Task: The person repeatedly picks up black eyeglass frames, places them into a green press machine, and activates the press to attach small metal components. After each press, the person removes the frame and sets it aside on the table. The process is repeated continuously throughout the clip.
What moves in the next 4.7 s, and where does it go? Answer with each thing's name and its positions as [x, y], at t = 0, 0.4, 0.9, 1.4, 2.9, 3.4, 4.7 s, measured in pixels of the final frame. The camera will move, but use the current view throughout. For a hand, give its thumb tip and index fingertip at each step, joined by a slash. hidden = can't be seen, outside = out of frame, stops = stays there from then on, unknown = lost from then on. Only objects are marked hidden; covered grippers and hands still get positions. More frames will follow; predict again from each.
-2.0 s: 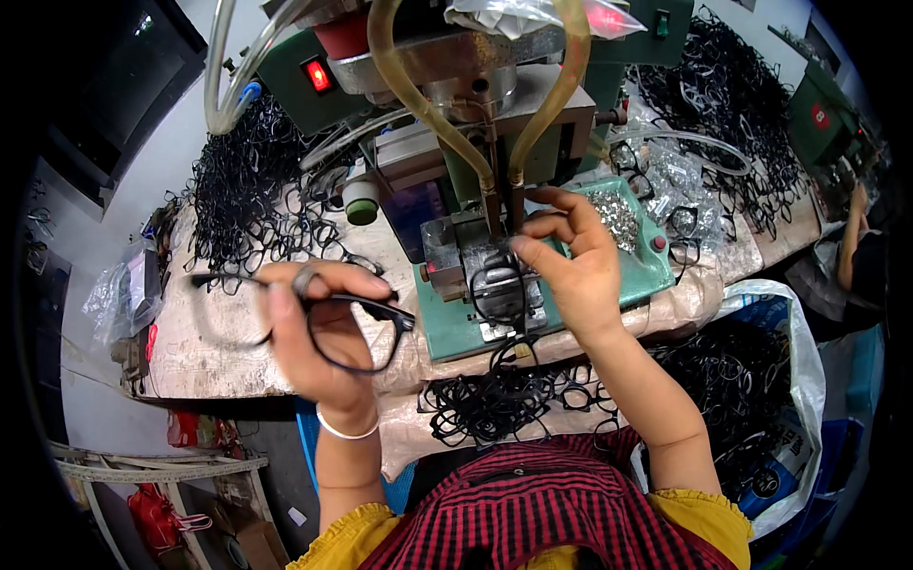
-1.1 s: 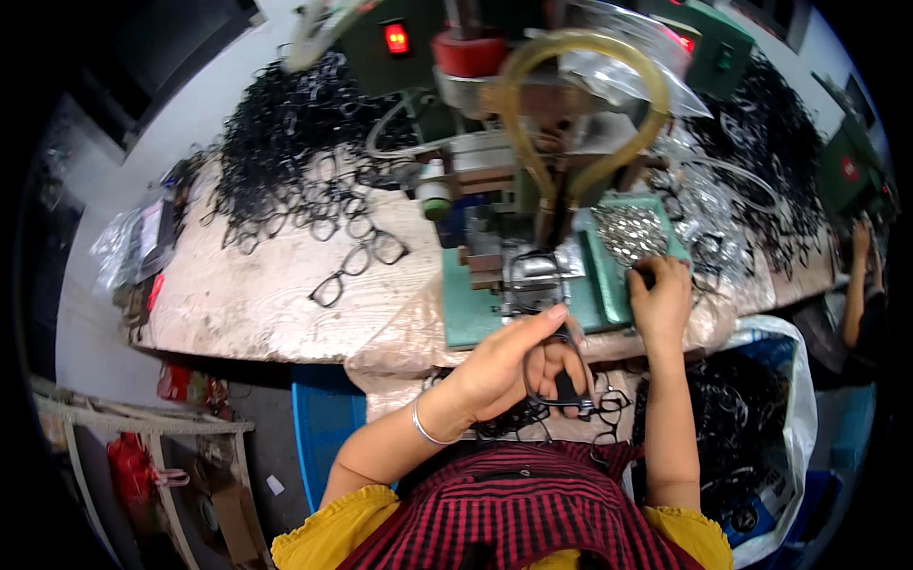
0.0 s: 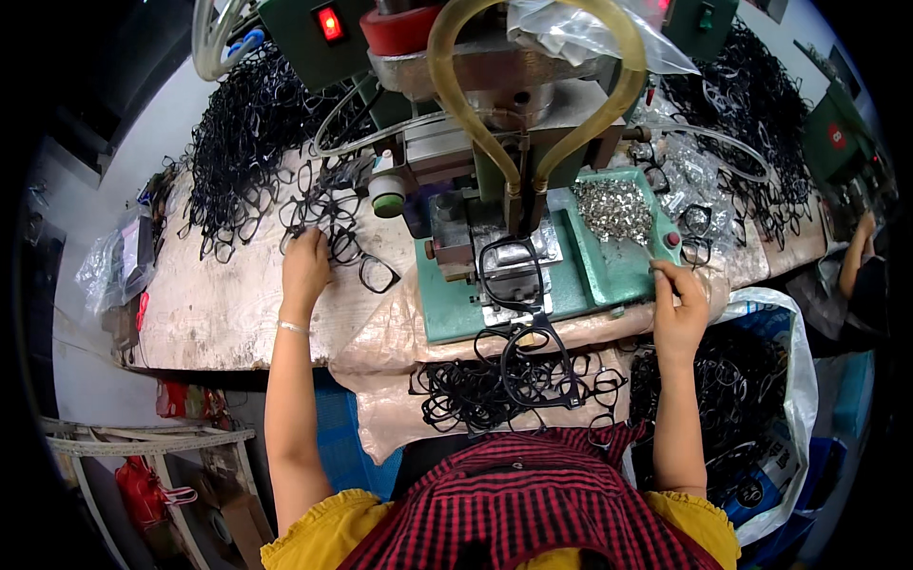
black eyeglass frame: [357, 262] [347, 267] [323, 165] [290, 249] [536, 314] [536, 314] hidden
black eyeglass frame: hidden hidden hidden hidden hidden [328, 237] [530, 313]
left hand: [320, 233]/[318, 236] [319, 248]/[333, 250] [301, 193]/[308, 160] [300, 262]/[289, 229] [326, 217]/[323, 210] [318, 235]/[328, 229] [539, 287]/[557, 304]
right hand: [661, 273]/[659, 263] [573, 219]/[571, 205] [528, 227]/[574, 167] [537, 222]/[546, 192] [625, 242]/[626, 231] [651, 286]/[652, 275] [640, 254]/[644, 241]

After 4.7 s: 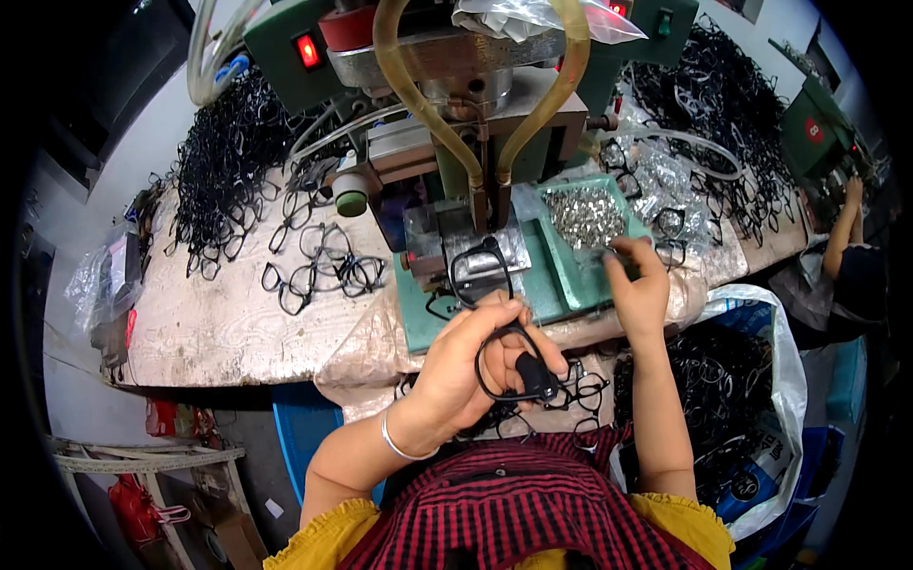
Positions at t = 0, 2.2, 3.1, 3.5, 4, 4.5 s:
black eyeglass frame: hidden [449, 340] [493, 323] stops
black eyeglass frame: [285, 289] [285, 289] [285, 289] [281, 284] [294, 278] [272, 264]
left hand: [507, 296]/[526, 312] [467, 348]/[483, 326] [393, 361]/[371, 330] [290, 279]/[264, 280] [294, 251]/[296, 258] [272, 272]/[278, 240]
right hand: [611, 260]/[615, 247] [547, 249]/[546, 196] [594, 261]/[599, 258] [601, 242]/[603, 232] [571, 253]/[572, 238] [500, 236]/[520, 194]

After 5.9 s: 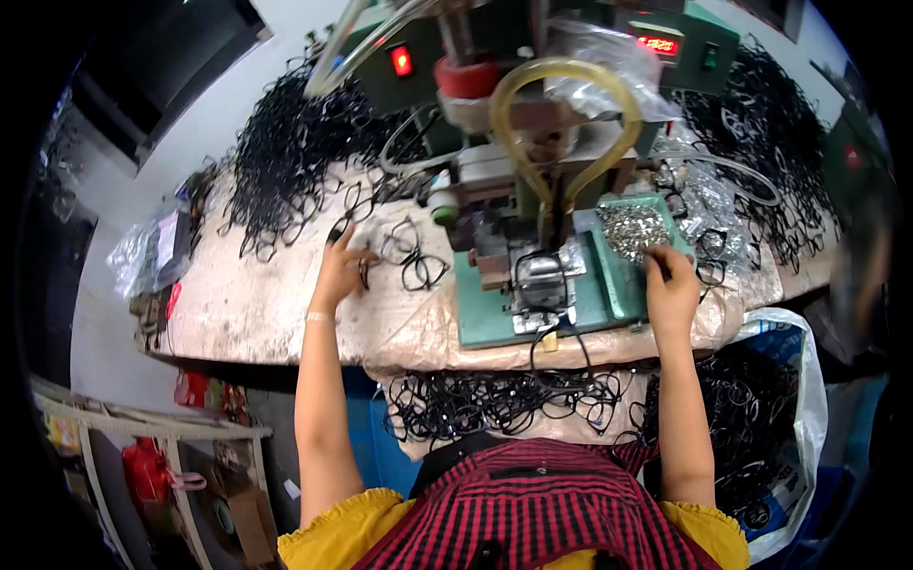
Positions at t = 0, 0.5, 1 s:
black eyeglass frame: [374, 254] [390, 243] [359, 254]
left hand: [350, 266]/[367, 251] [383, 237]/[395, 239] [372, 246]/[380, 222]
right hand: [656, 264]/[656, 256] [606, 252]/[611, 233] [563, 245]/[582, 204]

